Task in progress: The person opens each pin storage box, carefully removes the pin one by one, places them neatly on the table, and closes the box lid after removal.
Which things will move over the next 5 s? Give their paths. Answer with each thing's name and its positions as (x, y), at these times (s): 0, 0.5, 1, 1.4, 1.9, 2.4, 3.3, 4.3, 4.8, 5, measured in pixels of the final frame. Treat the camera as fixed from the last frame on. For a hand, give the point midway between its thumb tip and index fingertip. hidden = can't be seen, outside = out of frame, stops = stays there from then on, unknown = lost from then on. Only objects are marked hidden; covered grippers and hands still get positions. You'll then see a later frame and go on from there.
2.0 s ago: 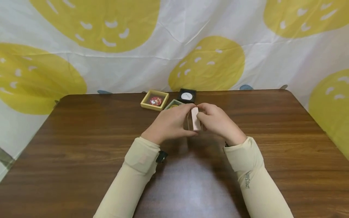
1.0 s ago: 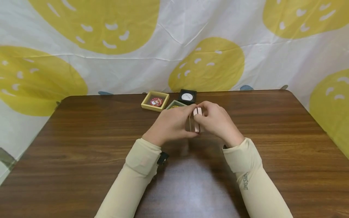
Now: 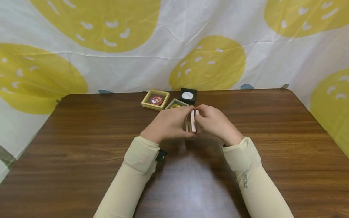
left hand: (190, 124) (190, 124) (190, 121) (189, 121) (188, 120) (188, 121) (187, 118) (188, 114) stops
right hand: (191, 113) (192, 113) (194, 114) (194, 115) (194, 116) (196, 118) (198, 120) (193, 113) (190, 122) (191, 123)

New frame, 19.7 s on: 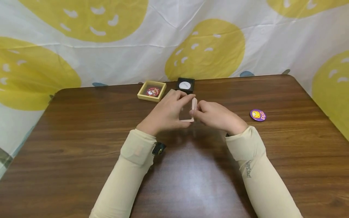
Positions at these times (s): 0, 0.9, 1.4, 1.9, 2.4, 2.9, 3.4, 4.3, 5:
pale pink pin box: (188, 110) (184, 113) (172, 116) (164, 114) (150, 114) (149, 115) (149, 115) (145, 113) (145, 113)
green box with yellow pin: (174, 99) (174, 99) (174, 99) (174, 99) (174, 99) (174, 99) (174, 99) (174, 99) (176, 108)
left hand: (189, 109) (185, 111) (174, 115) (167, 113) (155, 109) (157, 109) (157, 107) (173, 115) (176, 112)

